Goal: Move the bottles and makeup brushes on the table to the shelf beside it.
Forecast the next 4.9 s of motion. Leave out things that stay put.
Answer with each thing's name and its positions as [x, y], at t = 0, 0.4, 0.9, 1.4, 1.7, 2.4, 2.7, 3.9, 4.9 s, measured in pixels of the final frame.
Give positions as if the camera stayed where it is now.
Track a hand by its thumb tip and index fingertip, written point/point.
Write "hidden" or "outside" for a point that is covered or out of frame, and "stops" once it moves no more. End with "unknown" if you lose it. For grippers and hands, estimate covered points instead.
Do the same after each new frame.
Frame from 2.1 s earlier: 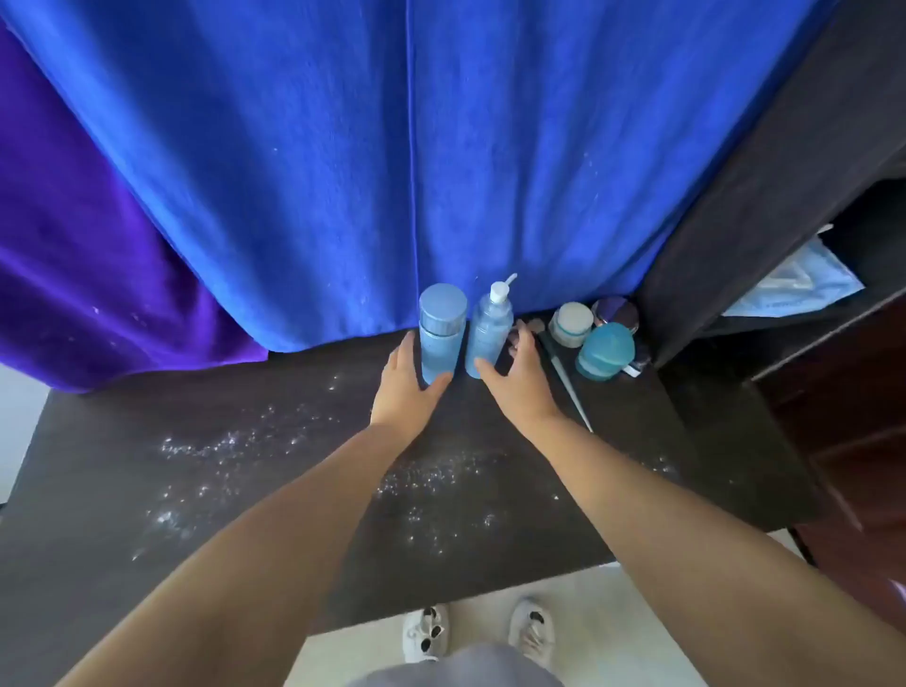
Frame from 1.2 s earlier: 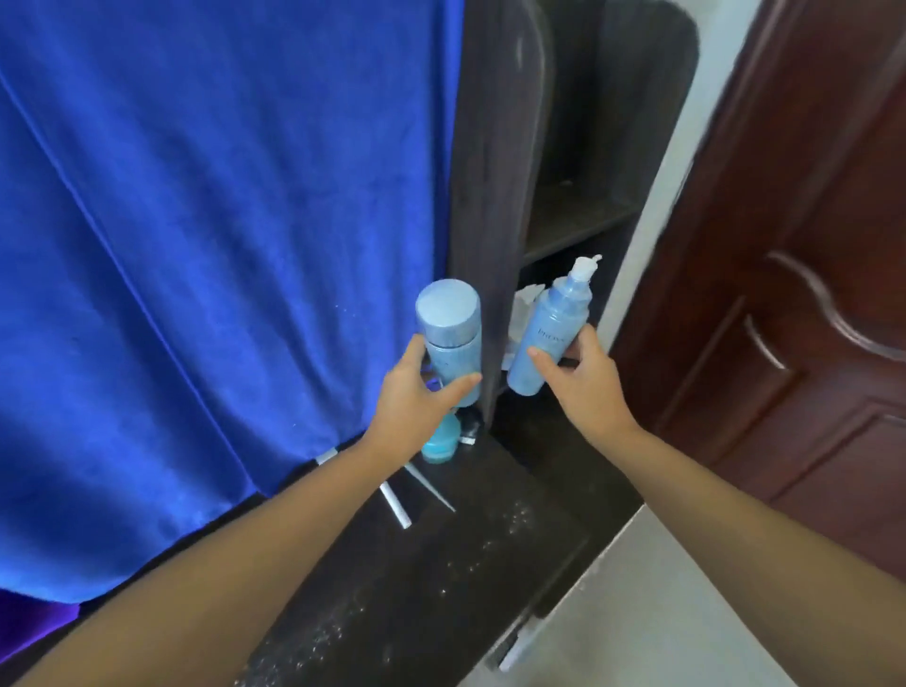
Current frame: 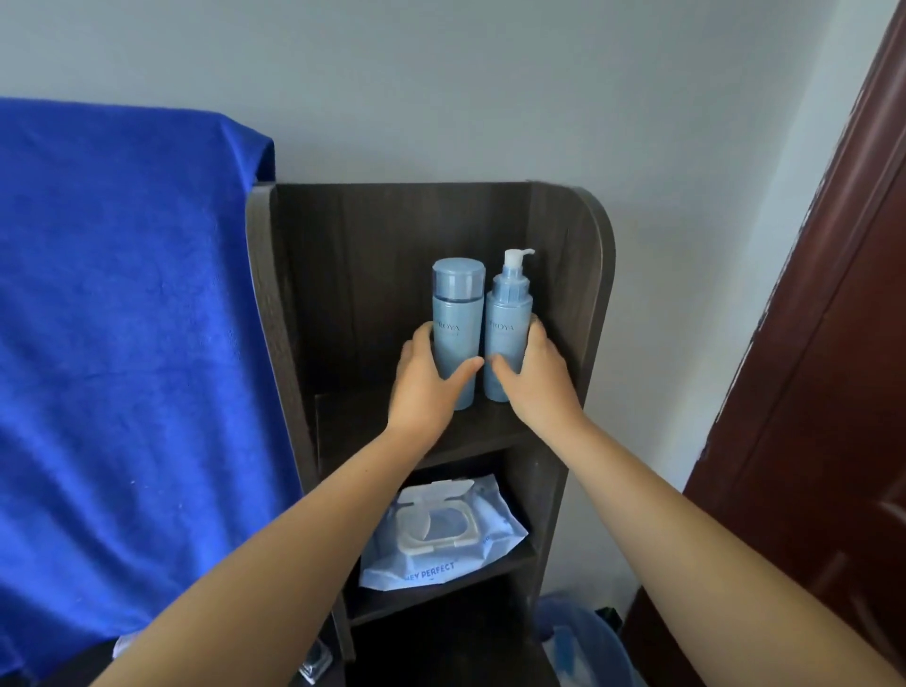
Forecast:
white-handled makeup brush: outside outside outside outside outside [231, 427] [358, 417] [317, 466] [317, 466]
green-handled makeup brush: outside outside outside outside outside [379, 416] [403, 428] [348, 475] [348, 475]
teal jar: [277, 665] [277, 665] [277, 665] [277, 665] [277, 665] [277, 665] [275, 664] [265, 657] [255, 582]
small glass bottle with black cap: [314, 662] [314, 662] [314, 662] [314, 662] [314, 662] [314, 662] [314, 662] [305, 665] [426, 543]
left hand: [476, 357]/[440, 320] [468, 354]/[438, 325] [430, 447]/[423, 410] outside outside [231, 530]/[220, 547] [347, 467]/[342, 457] outside/[228, 658] [307, 654]/[232, 525]
right hand: [489, 352]/[520, 313] [500, 360]/[526, 321] [495, 427]/[494, 397] outside outside [395, 526]/[388, 538] [430, 457]/[424, 448] outside/[305, 646] [395, 581]/[402, 513]

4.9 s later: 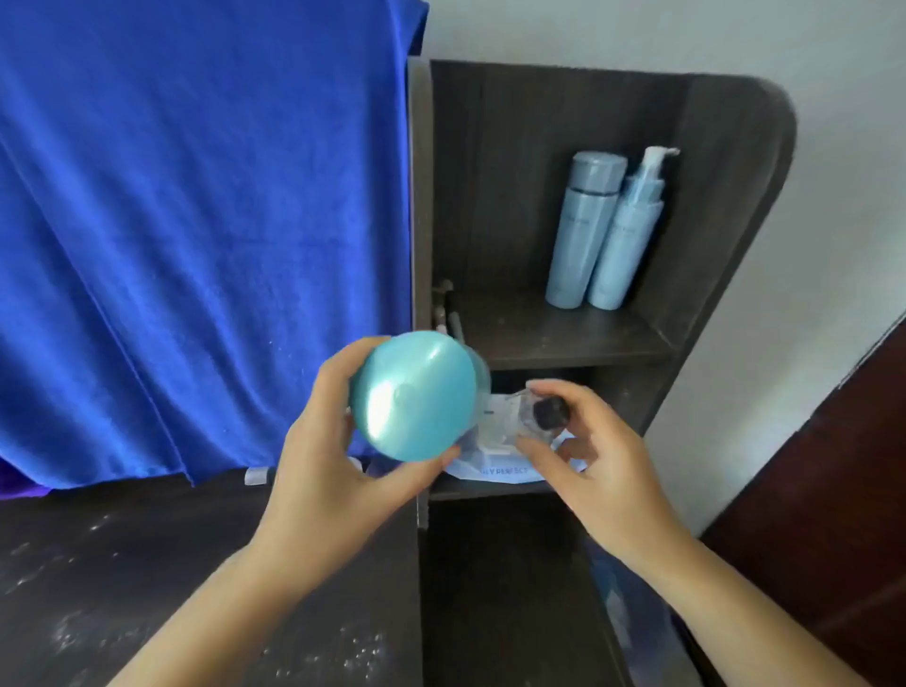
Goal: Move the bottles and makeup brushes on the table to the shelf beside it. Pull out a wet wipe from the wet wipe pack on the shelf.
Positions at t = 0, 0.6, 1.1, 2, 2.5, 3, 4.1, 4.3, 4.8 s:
teal jar: [419, 395] [520, 282] [515, 273] stops
small glass bottle with black cap: [541, 416] [593, 305] [600, 291] stops
white jar with blue stripe: hidden hidden hidden [340, 482] [327, 437] [537, 310] [516, 316] stops
purple jar with rose-gold lid: [390, 476] [390, 476] [390, 476] [376, 479] [423, 492] [630, 328] [594, 322] stops
left hand: [458, 459]/[410, 341] [542, 290]/[498, 266] [483, 298]/[492, 283] [354, 488]/[337, 471] [371, 473]/[329, 391] [562, 322]/[525, 280] [508, 436]/[484, 419] [496, 419]/[484, 424] [485, 426]/[491, 436]
right hand: [510, 441]/[523, 387] [581, 313]/[597, 304] [609, 375]/[591, 362] [360, 495]/[388, 456] [402, 538]/[424, 454] [606, 343]/[640, 300] [540, 442]/[538, 453] [522, 433]/[521, 443] [502, 433]/[510, 439]

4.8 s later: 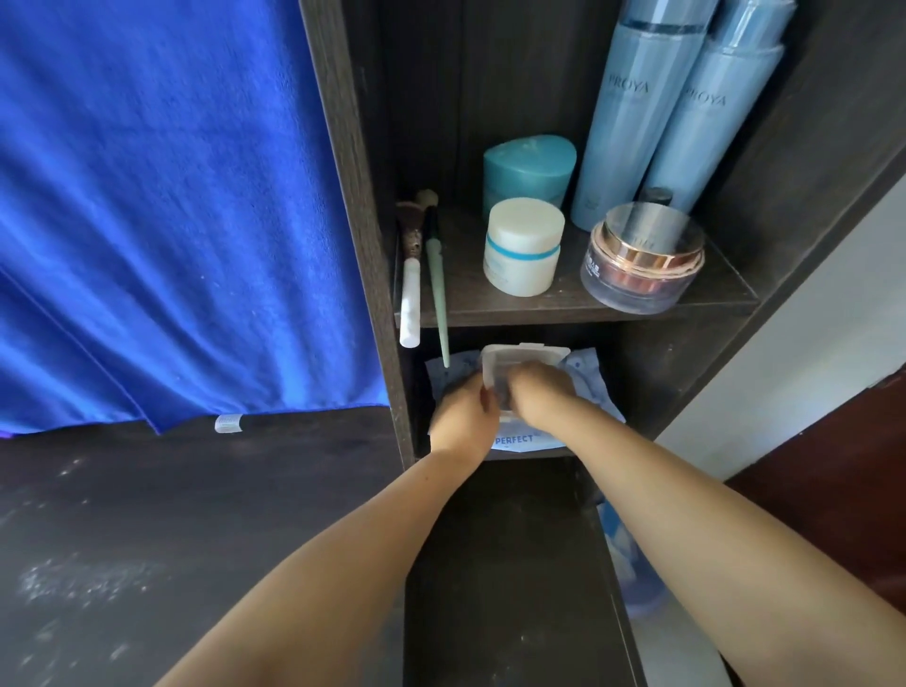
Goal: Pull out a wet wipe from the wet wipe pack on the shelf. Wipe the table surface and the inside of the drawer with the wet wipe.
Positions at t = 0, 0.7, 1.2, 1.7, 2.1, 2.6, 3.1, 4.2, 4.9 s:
white wet wipe: hidden hidden hidden [519, 349] [533, 492] [321, 636] [37, 685] [255, 626] [226, 642]
left hand: [485, 381]/[493, 392] [485, 382]/[490, 394] [484, 382]/[490, 395] [483, 383]/[488, 395] [495, 459]/[506, 440] [289, 561]/[297, 526] [32, 618]/[85, 593] [128, 653]/[143, 605] [126, 650]/[133, 601]
right hand: [507, 386]/[517, 393] [522, 389]/[527, 402] [512, 384]/[516, 393] [546, 323]/[536, 327] [528, 430]/[521, 441] [342, 583]/[317, 587] [96, 613]/[70, 601] [219, 628]/[264, 573] [201, 662]/[218, 609]

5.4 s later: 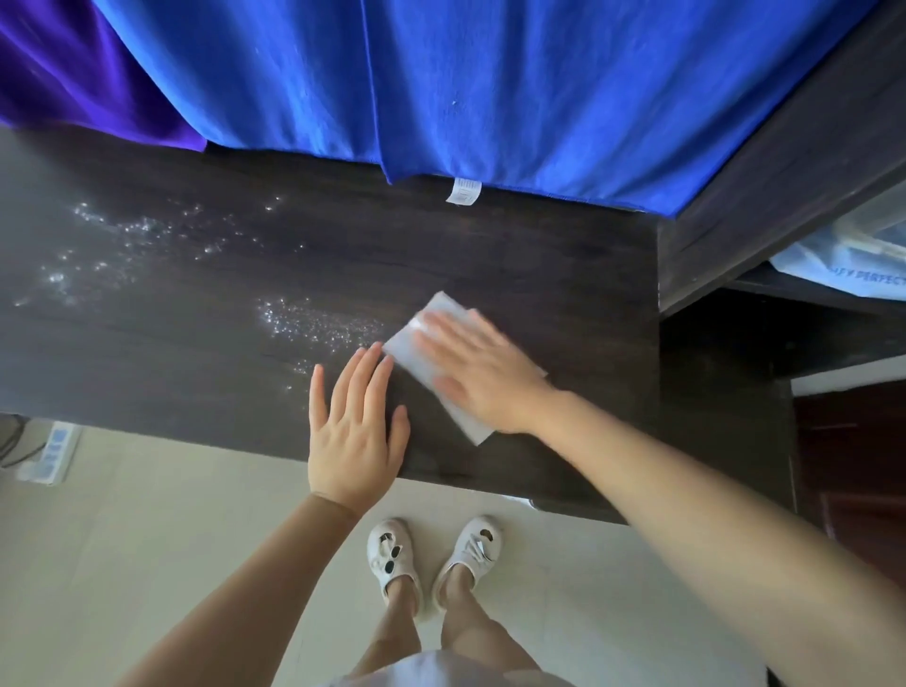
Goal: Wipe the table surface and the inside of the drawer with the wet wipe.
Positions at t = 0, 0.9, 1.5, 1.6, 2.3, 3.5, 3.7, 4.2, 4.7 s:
white wet wipe: [456, 365] [480, 272] [368, 394] [268, 403] [250, 402] [277, 333] [533, 283] [289, 305] [176, 252]
left hand: [392, 399]/[381, 356] [390, 405]/[388, 361] [182, 349]/[184, 312] [179, 350]/[183, 311] [176, 351]/[175, 305] [193, 349]/[197, 316] [198, 348]/[200, 322] [179, 345]/[175, 308] [158, 345]/[168, 305]
right hand: [439, 371]/[422, 323] [463, 260]/[485, 223] [332, 389]/[372, 353] [231, 400]/[253, 360] [202, 404]/[217, 363] [246, 336]/[248, 288] [511, 273]/[542, 249] [256, 311]/[261, 276] [143, 265]/[149, 226]

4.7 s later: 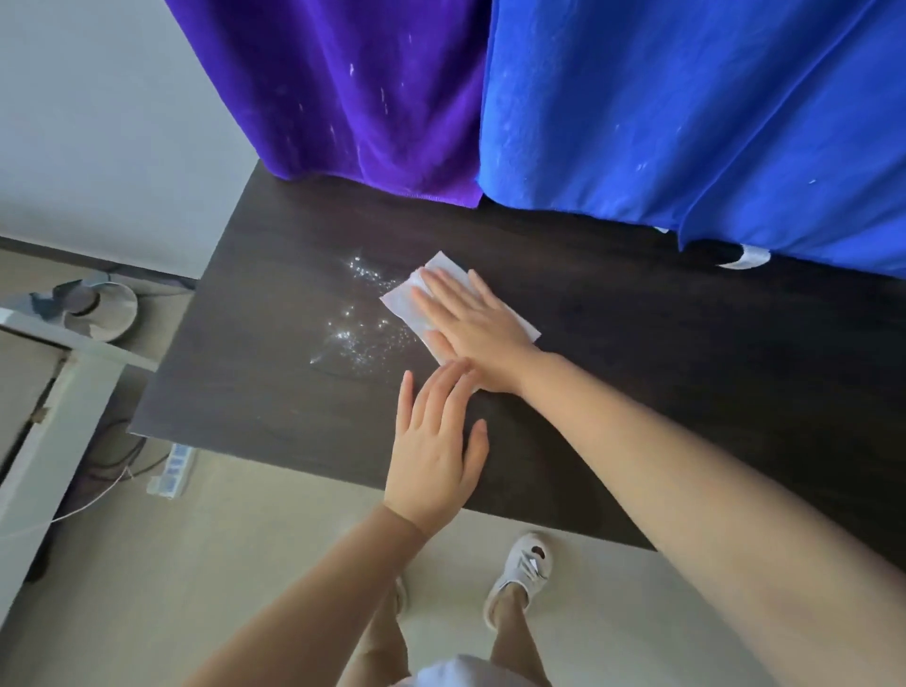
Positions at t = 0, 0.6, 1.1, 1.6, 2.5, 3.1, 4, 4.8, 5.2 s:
white wet wipe: [453, 312] [304, 338] [378, 359] [574, 464] [260, 378] [527, 301] [672, 530] outside outside
left hand: [473, 415]/[475, 372] [233, 341]/[225, 303] [219, 336]/[218, 301] [146, 324]/[177, 308] [155, 335]/[183, 330] [176, 343]/[176, 326] [470, 484]/[467, 449] outside outside
right hand: [434, 326]/[419, 282] [275, 334]/[272, 290] [352, 350]/[374, 310] [549, 453]/[595, 439] [212, 386]/[209, 356] [509, 289]/[531, 256] [665, 544]/[644, 497] outside outside

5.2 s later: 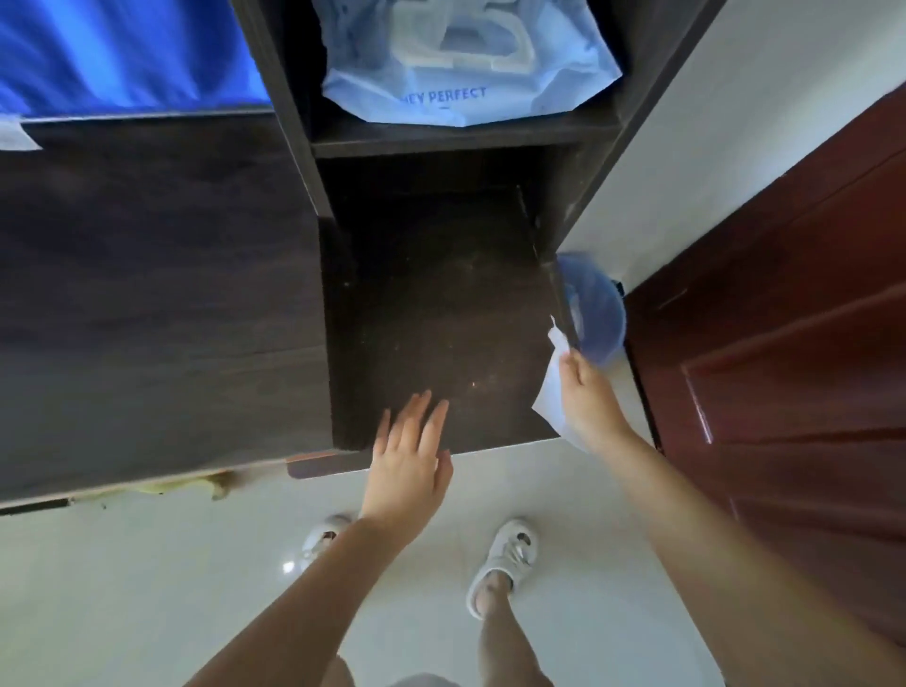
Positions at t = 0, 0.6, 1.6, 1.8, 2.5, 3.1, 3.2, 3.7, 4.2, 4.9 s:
white wet wipe: [561, 388] [527, 358] [410, 327] [409, 372] [415, 247] [460, 226] [501, 218] [536, 281] [484, 319] [364, 469]
left hand: [441, 449]/[440, 411] [425, 469]/[415, 426] [416, 415]/[394, 376] [415, 413]/[394, 374] [425, 394]/[419, 366] [426, 393]/[417, 366] [425, 391]/[416, 366] [425, 392]/[416, 365] [426, 407]/[422, 381] [313, 504]/[286, 465]
right hand: [567, 353]/[551, 345] [512, 355]/[505, 322] [388, 337]/[371, 304] [386, 393]/[357, 363] [400, 253]/[385, 217] [443, 231]/[440, 199] [487, 226]/[498, 196] [530, 296]/[521, 266] [460, 319]/[456, 282] [381, 489]/[352, 464]

